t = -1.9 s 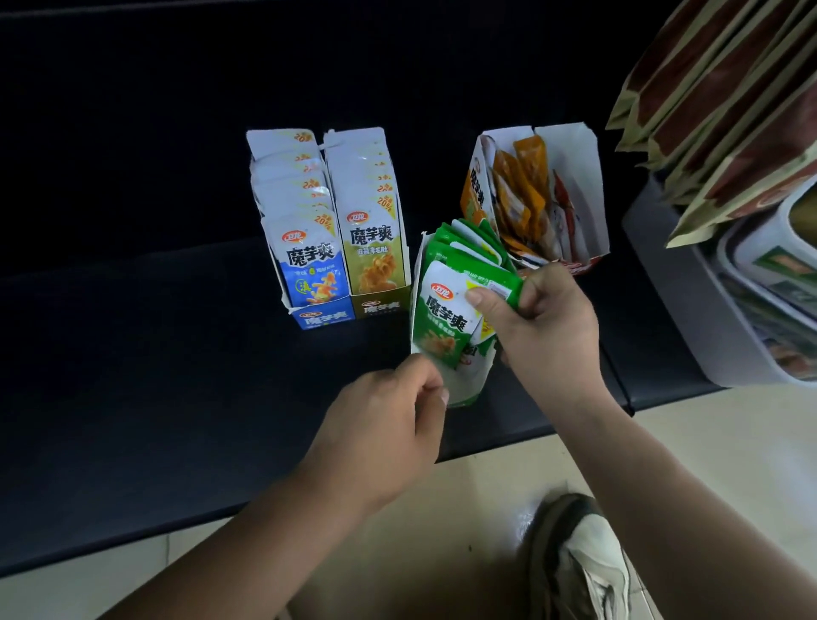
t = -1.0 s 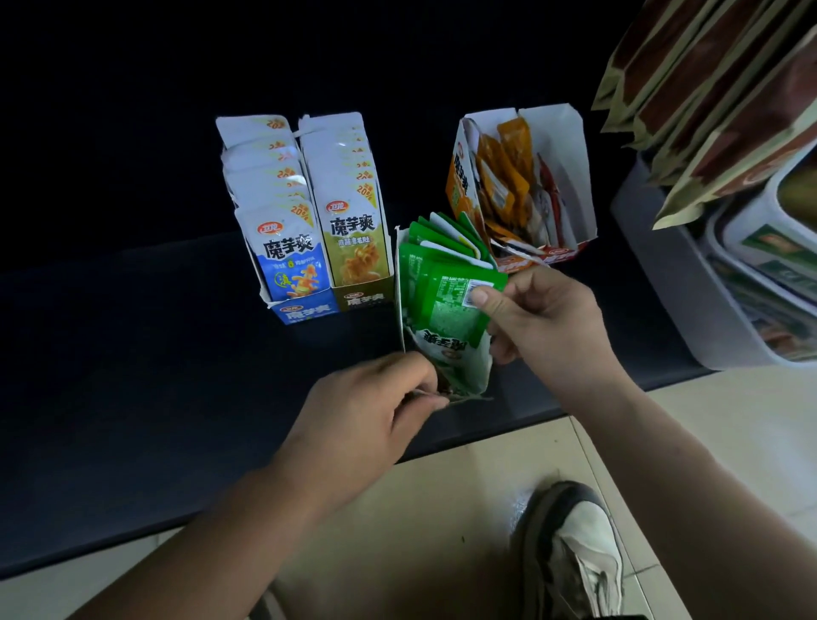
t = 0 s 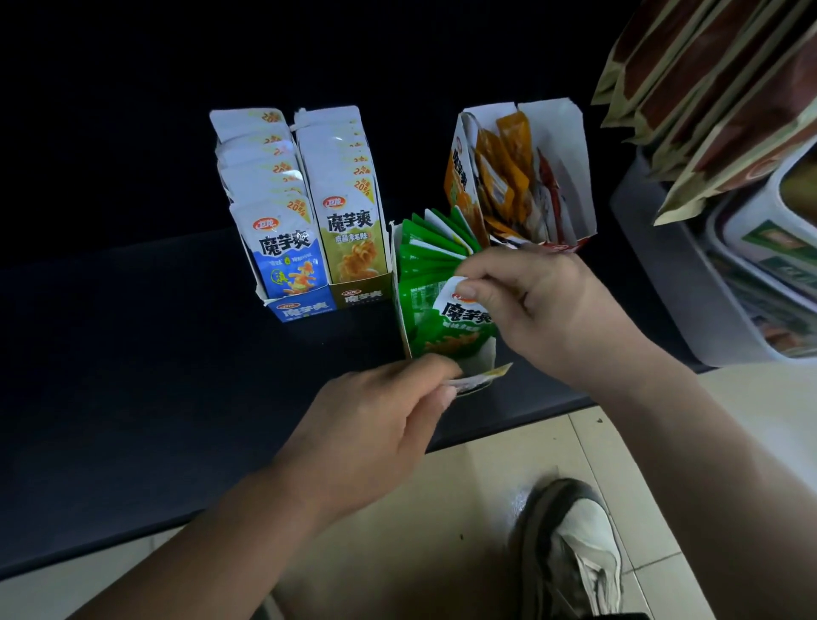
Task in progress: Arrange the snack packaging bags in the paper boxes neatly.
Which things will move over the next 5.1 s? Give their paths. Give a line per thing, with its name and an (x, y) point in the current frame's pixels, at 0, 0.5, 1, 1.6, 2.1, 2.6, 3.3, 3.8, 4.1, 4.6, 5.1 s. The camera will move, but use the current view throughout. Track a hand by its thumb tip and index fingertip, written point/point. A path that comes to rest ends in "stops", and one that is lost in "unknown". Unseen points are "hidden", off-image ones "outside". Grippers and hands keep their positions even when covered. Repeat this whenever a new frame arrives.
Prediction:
green and white snack packet: (457, 318) (468, 366) (468, 366) hidden hidden hidden hidden hidden hidden hidden hidden
green and white snack packet: (421, 294) (421, 294) (455, 319) (451, 333) (450, 369) (421, 398) (468, 278) (453, 331) (463, 368) stops
green and white snack packet: hidden hidden hidden (445, 287) (443, 308) (439, 301) (437, 292) (435, 285) (447, 302) (450, 310) (456, 312)
left hand: (450, 390)/(457, 382) (436, 367)/(447, 349) (451, 354)/(428, 319) (456, 370)/(414, 310) (438, 349)/(450, 363) (397, 412)/(413, 347) (416, 348)/(414, 336) (403, 351)/(413, 334) (395, 338)/(414, 328) (439, 327)/(428, 302) (423, 323)/(436, 340)
right hand: (469, 282)/(460, 289) (457, 312)/(461, 337) (477, 301)/(511, 285) (489, 287)/(485, 291) (496, 294)/(492, 296) (463, 280)/(492, 330) (507, 242)/(504, 256) (481, 313)/(476, 287) (499, 285)/(480, 241) (487, 276)/(478, 242) (503, 262)/(484, 252)

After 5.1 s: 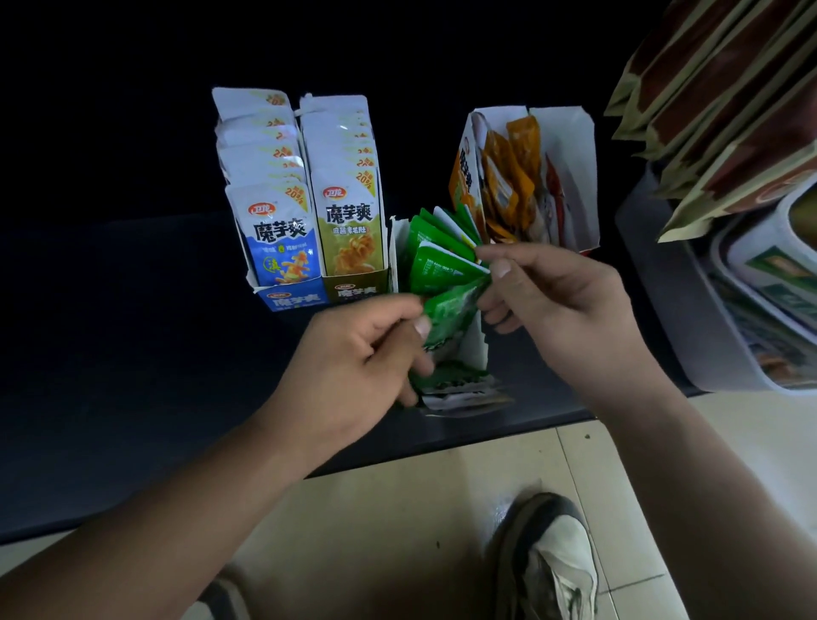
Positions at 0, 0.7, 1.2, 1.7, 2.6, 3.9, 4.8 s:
green and white snack packet: (449, 314) (434, 302) (454, 280) (466, 259) (421, 295) (457, 371) hidden
green and white snack packet: hidden hidden hidden hidden hidden (447, 315) (412, 309)
left hand: (414, 324)/(426, 342) (411, 337)/(380, 323) (408, 348)/(422, 297) (392, 367)/(407, 345) (403, 315)/(401, 290) (435, 327)/(420, 294) (373, 322)/(369, 311)
right hand: (501, 267)/(482, 256) (497, 270)/(483, 243) (488, 268)/(498, 266) (485, 287)/(481, 263) (460, 302)/(468, 297) (481, 280)/(479, 301) (487, 266)/(464, 296)

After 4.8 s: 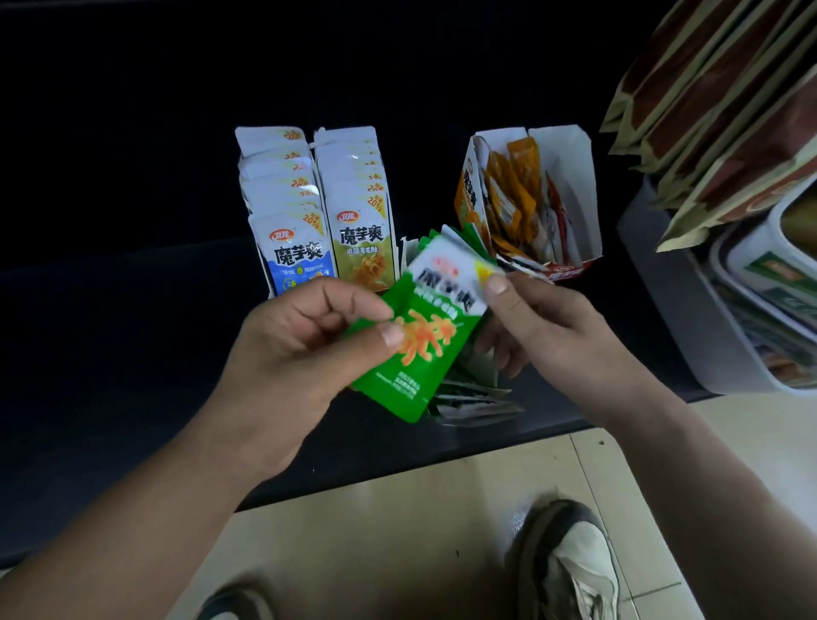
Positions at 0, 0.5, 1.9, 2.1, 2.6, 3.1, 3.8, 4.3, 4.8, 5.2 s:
green and white snack packet: (428, 326) (484, 284) (468, 386) (468, 386) (468, 386) (468, 386) (468, 386) hidden hidden hidden
green and white snack packet: (443, 282) (443, 282) (428, 360) (405, 354) (468, 299) (465, 315) (455, 341) (470, 383) (481, 377) hidden
green and white snack packet: hidden hidden (443, 301) (443, 301) (443, 301) (443, 301) (454, 299) (457, 308) stops
left hand: (392, 338)/(387, 328) (404, 332)/(432, 300) (415, 311)/(406, 343) (392, 348)/(376, 324) (419, 333)/(425, 300) (410, 347)/(431, 295) (406, 302)/(425, 260) (451, 416)/(467, 378) (484, 398)/(474, 384) (483, 343)/(461, 308)
right hand: (494, 281)/(473, 310) (500, 289)/(488, 256) (497, 293)/(489, 337) (493, 282)/(482, 300) (502, 291)/(500, 278) (498, 299)/(497, 291) (497, 300)/(485, 269) (493, 307)/(482, 271) (473, 297)/(485, 297) (475, 295)/(478, 296)

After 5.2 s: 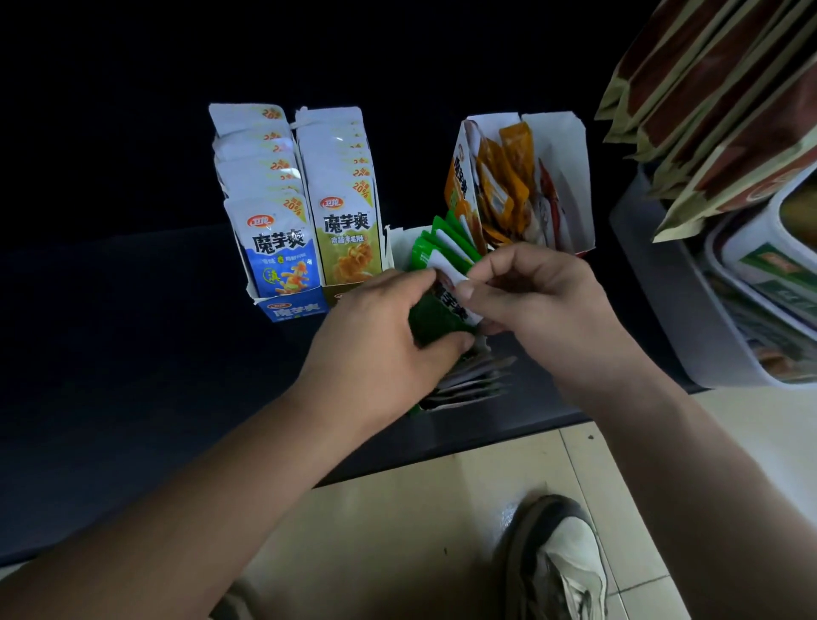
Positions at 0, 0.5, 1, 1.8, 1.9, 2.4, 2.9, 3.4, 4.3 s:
green and white snack packet: (444, 304) (402, 274) (445, 320) (453, 357) (453, 357) (453, 357) hidden hidden hidden
green and white snack packet: (441, 267) (450, 275) (445, 258) (441, 286) (441, 286) (444, 298) (419, 244) (499, 260) (455, 349)
green and white snack packet: hidden hidden hidden hidden hidden (453, 263) (451, 256) (449, 248) (459, 288)
left hand: (473, 337)/(450, 300) (382, 247)/(398, 247) (423, 303)/(443, 301) (423, 293)/(425, 229) (426, 300)/(426, 243) (436, 310)/(436, 259) (354, 233)/(362, 224) (408, 333)/(414, 314) (440, 290)/(468, 239)
right hand: (465, 286)/(469, 287) (486, 275)/(469, 252) (491, 284)/(469, 253) (481, 286)/(492, 276) (483, 286)/(498, 272) (488, 285)/(483, 261) (480, 271)/(487, 245) (531, 241)/(551, 236) (512, 291)/(489, 263)

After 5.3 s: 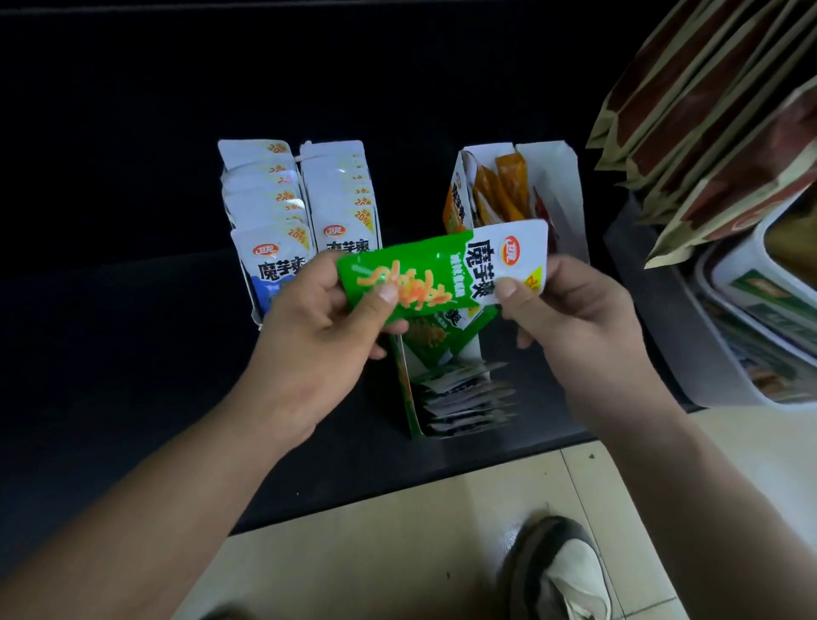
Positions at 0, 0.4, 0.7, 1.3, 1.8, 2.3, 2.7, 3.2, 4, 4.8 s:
green and white snack packet: (442, 271) (472, 315) (456, 373) hidden hidden hidden hidden hidden hidden hidden
green and white snack packet: (440, 332) (440, 332) (440, 332) (444, 340) (464, 360) (454, 369) hidden hidden hidden hidden
green and white snack packet: hidden hidden hidden (451, 304) (441, 306) (437, 312) (419, 345) (414, 230) (453, 365) (455, 365)
green and white snack packet: hidden hidden hidden (459, 273) (459, 273) (459, 273) (459, 273) (456, 282) (453, 292) (465, 275)
left hand: (387, 289)/(387, 283) (390, 345)/(414, 318) (401, 289)/(420, 267) (425, 330)/(440, 268) (454, 365)/(426, 392) (404, 324)/(415, 303) (401, 331)/(408, 332) (404, 286)/(399, 268) (404, 374)/(443, 357) (403, 332)/(402, 330)
right hand: (503, 284)/(509, 299) (503, 295)/(506, 296) (488, 352)/(461, 350) (501, 324)/(488, 303) (486, 311)/(476, 291) (473, 308)/(480, 306) (481, 303)/(481, 320) (520, 249)/(492, 269) (477, 297)/(472, 292) (511, 265)/(508, 264)

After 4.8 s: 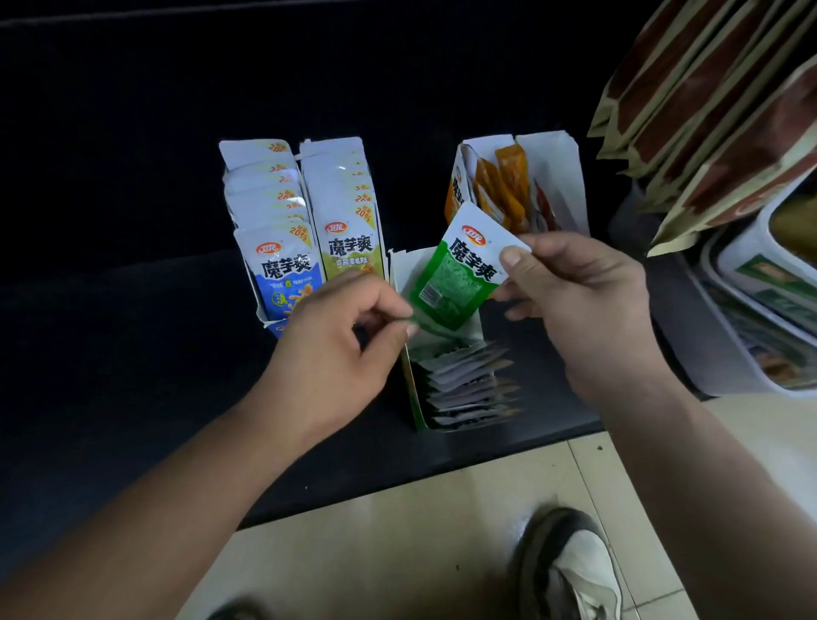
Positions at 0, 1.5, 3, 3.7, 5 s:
green paper display box: (443, 343) (443, 343) (443, 343) (443, 343) (414, 266)
green and white snack packet: hidden hidden hidden (445, 375) (418, 264)
green and white snack packet: (465, 267) (476, 263) (452, 350) hidden hidden
left hand: (405, 326)/(403, 323) (409, 331)/(417, 317) (416, 378)/(427, 348) (420, 332)/(403, 274) (409, 322)/(406, 309)
right hand: (511, 256)/(507, 256) (500, 245)/(534, 286) (498, 316)/(484, 321) (460, 381)/(473, 294) (424, 324)/(420, 284)

